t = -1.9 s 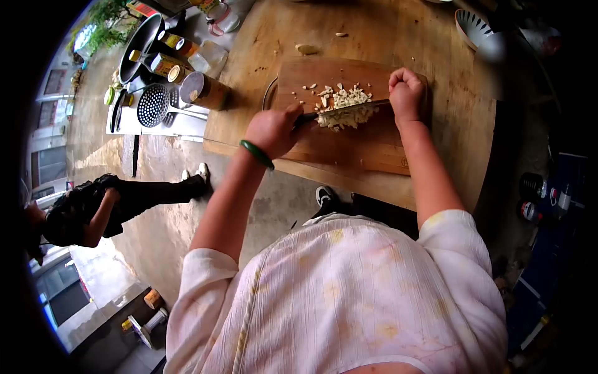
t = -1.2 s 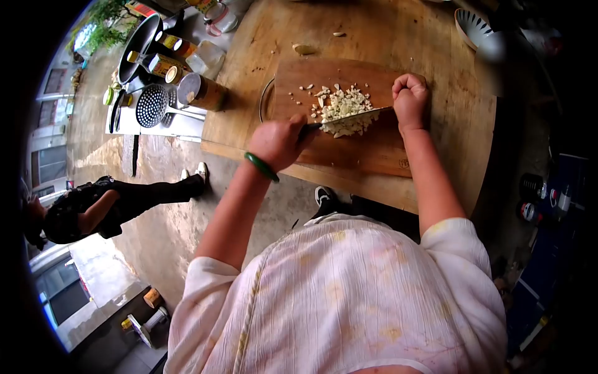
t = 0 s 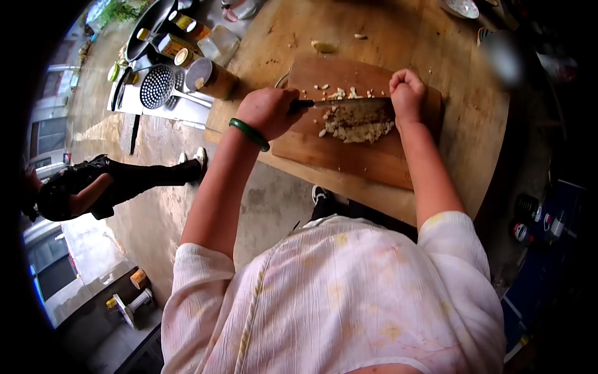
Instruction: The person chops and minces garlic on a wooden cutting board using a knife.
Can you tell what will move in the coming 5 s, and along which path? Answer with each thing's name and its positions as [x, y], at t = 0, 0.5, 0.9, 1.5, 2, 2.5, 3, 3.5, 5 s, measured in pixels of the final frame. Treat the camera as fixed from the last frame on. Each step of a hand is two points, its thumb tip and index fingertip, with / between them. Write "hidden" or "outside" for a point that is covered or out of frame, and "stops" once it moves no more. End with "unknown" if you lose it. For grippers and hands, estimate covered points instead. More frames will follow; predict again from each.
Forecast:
kitchen knife with black handle: [344, 103] [350, 114] [352, 118] [362, 124] [338, 96] [351, 103] [350, 114] [354, 114] [357, 96]
left hand: [306, 106]/[290, 105] [310, 124]/[296, 125] [313, 124]/[300, 124] [325, 134]/[311, 132] [299, 105]/[285, 106] [312, 108]/[298, 106] [312, 123]/[300, 123] [315, 120]/[303, 118] [326, 133]/[317, 129]
right hand: [398, 87]/[392, 84] [401, 90]/[394, 88] [407, 92]/[399, 90] [416, 104]/[411, 101] [395, 74]/[386, 72] [402, 86]/[398, 82] [404, 88]/[397, 86] [407, 95]/[403, 91] [391, 54]/[385, 50]

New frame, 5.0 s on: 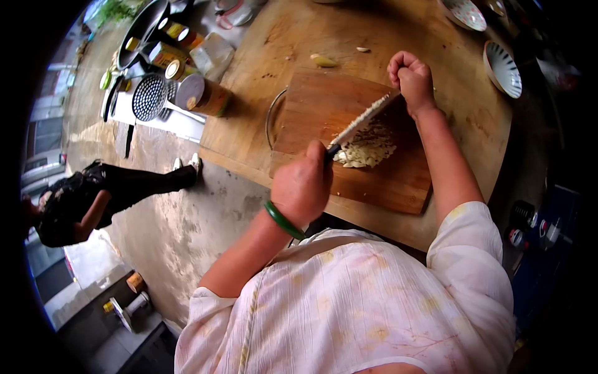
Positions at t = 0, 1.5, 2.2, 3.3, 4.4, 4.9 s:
kitchen knife with black handle: [361, 122] [364, 142] [371, 149] [363, 138] [374, 161] [385, 166]
left hand: [327, 163]/[317, 159] [325, 151]/[310, 146] [327, 161]/[315, 155] [320, 148]/[309, 145] [335, 168]/[325, 162] [344, 181]/[332, 177]
right hand: [398, 74]/[392, 70] [423, 118]/[416, 118] [428, 131]/[424, 127] [420, 117]/[414, 115] [432, 143]/[430, 142] [444, 147]/[444, 146]

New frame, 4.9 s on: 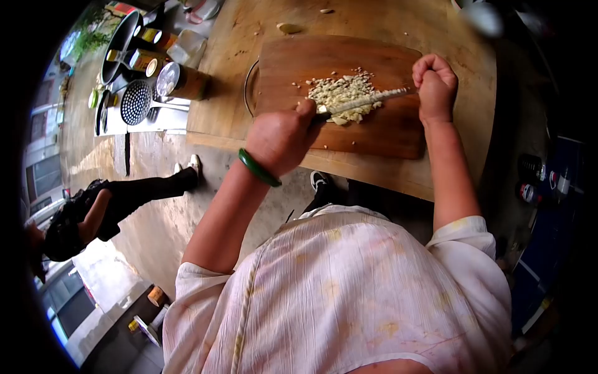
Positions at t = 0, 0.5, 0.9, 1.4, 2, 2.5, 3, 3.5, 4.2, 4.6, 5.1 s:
kitchen knife with black handle: [361, 102] [342, 86] [334, 83] [342, 92] [350, 97] [349, 115] [347, 104] [360, 110] [362, 108] [366, 112] [327, 87]
left hand: [320, 123]/[307, 121] [298, 108]/[287, 105] [296, 97]/[283, 96] [302, 111]/[288, 109] [311, 108]/[299, 104] [307, 135]/[296, 132] [299, 111]/[292, 105] [314, 119]/[305, 113] [319, 112]/[309, 107] [318, 113]/[309, 110] [288, 103]/[276, 102]
right hand: [421, 77]/[419, 73] [393, 60]/[388, 53] [386, 59]/[381, 55] [394, 67]/[390, 63] [403, 74]/[402, 71] [404, 88]/[402, 85] [409, 89]/[400, 86] [413, 95]/[411, 91] [417, 95]/[415, 92] [420, 100]/[419, 95] [382, 53]/[373, 54]

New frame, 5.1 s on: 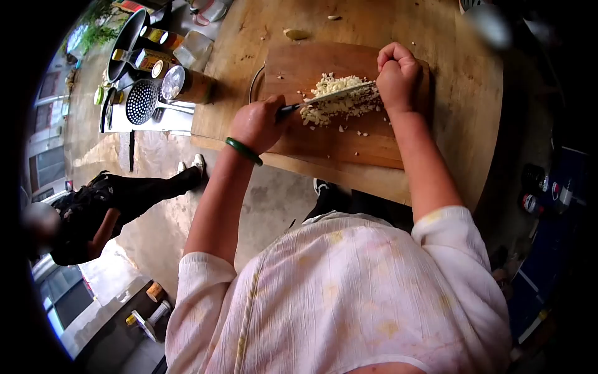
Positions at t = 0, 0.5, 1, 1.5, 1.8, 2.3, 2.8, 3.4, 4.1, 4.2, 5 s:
kitchen knife with black handle: [333, 96] [345, 102] [359, 107] [358, 114] [365, 119] [345, 111] [324, 105] [327, 115] [333, 118] [333, 124] [334, 85]
left hand: [293, 111]/[281, 110] [302, 112]/[291, 109] [317, 120]/[305, 119] [317, 127]/[306, 125] [321, 133]/[310, 131] [297, 126]/[284, 124] [278, 132]/[267, 130] [283, 131]/[273, 129] [288, 135]/[277, 134] [285, 137]/[272, 138] [292, 95]/[279, 97]
right hand: [390, 64]/[380, 65] [399, 77]/[397, 74] [412, 84]/[411, 79] [415, 88]/[412, 86] [417, 88]/[414, 85] [397, 74]/[393, 69] [372, 75]/[369, 73] [380, 80]/[374, 79] [393, 83]/[387, 83] [394, 95]/[390, 96] [387, 55]/[379, 54]

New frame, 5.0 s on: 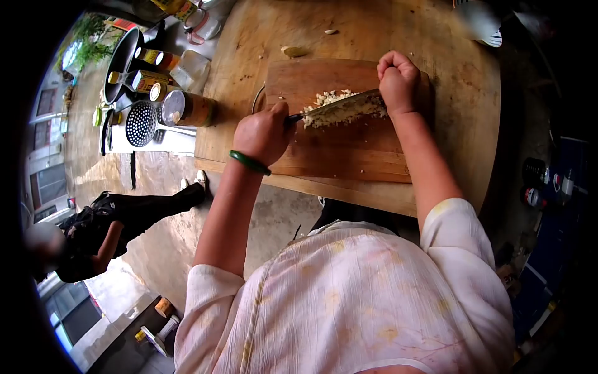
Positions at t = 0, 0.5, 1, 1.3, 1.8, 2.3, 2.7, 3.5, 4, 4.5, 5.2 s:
kitchen knife with black handle: [336, 106] [345, 115] [369, 121] [373, 125] [409, 125] [338, 117] [278, 104] [355, 78] [343, 100] [341, 82] [349, 99]
left hand: [296, 118]/[282, 120] [308, 134]/[297, 133] [336, 143]/[319, 138] [336, 148]/[323, 147] [397, 176]/[389, 170] [331, 178]/[327, 172] [279, 168]/[271, 161] [309, 113]/[306, 104] [303, 124]/[296, 118] [306, 101]/[292, 97] [311, 112]/[293, 108]
right hand: [387, 71]/[380, 70] [396, 82]/[390, 83] [411, 89]/[409, 88] [416, 94]/[415, 93] [418, 65]/[417, 66] [339, 49]/[331, 50] [335, 44]/[325, 44] [413, 52]/[408, 49] [394, 71]/[386, 67] [396, 56]/[388, 53] [402, 76]/[396, 73]

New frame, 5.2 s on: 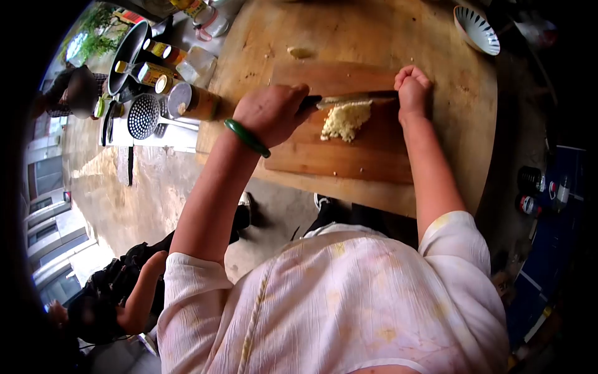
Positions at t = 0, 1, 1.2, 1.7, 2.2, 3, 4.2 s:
kitchen knife with black handle: [351, 98] [354, 117] [358, 123] [356, 121] [341, 98] [350, 109] [356, 118]
left hand: [315, 108]/[298, 104] [319, 129]/[304, 127] [323, 138]/[309, 134] [321, 138]/[308, 136] [301, 111]/[287, 111] [311, 122]/[297, 122] [319, 137]/[311, 132]
right hand: [402, 79]/[396, 76] [405, 95]/[401, 93] [408, 97]/[404, 94] [413, 91]/[407, 90] [388, 75]/[385, 73] [397, 84]/[392, 83] [411, 89]/[404, 89]

